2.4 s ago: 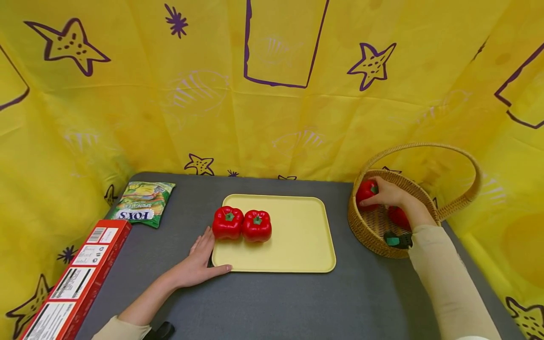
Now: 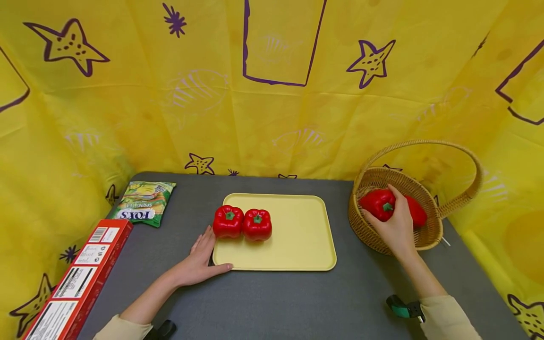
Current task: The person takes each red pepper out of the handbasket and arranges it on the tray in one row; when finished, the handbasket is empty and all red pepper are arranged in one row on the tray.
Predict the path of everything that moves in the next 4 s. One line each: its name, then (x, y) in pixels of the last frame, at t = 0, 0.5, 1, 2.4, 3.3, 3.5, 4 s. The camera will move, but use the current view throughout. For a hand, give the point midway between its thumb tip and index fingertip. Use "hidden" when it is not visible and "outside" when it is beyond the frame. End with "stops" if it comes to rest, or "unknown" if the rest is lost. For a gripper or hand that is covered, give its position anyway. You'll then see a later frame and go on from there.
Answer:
red bell pepper: (377, 204) (372, 203) (352, 208) (312, 226) (301, 226) (298, 225) (293, 225)
right hand: (376, 198) (370, 199) (350, 206) (305, 227) (293, 226) (290, 225) (286, 224)

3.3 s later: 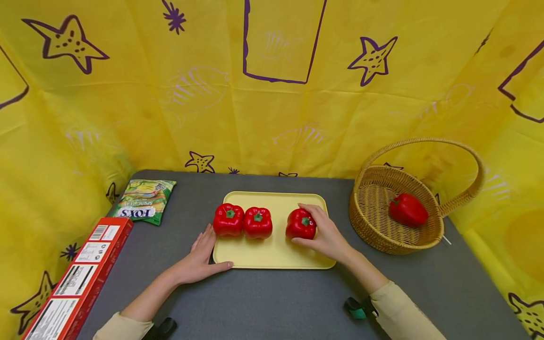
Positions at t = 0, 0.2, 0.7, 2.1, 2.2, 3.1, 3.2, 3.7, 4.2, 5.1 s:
red bell pepper: (301, 225) (298, 224) (293, 223) (286, 222) stops
right hand: (293, 225) (291, 224) (286, 223) (280, 223) (281, 223) (284, 223) (284, 223) (291, 217) (316, 213) (382, 195)

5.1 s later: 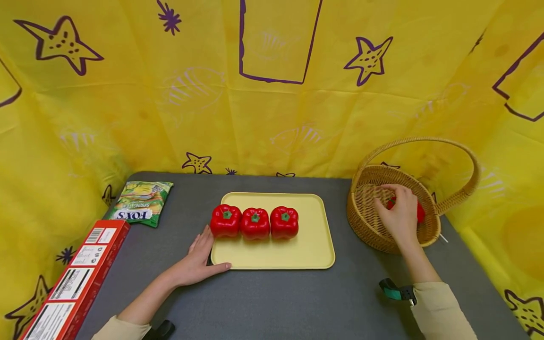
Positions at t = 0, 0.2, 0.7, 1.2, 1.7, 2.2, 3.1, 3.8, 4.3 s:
red bell pepper: (406, 210) (406, 210) (403, 207) (403, 207) (401, 207) (398, 207) (381, 205) (378, 200) (371, 196)
right hand: (379, 195) (388, 197) (396, 200) (400, 201) (399, 203) (397, 204) (384, 199) (384, 193) (378, 192)

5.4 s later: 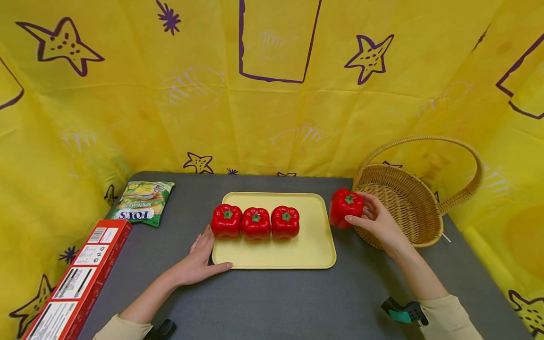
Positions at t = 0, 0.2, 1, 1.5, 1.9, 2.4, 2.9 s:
red bell pepper: (346, 209) (339, 212) (323, 220) (318, 222) stops
right hand: (351, 205) (344, 209) (325, 220) (321, 222) stops

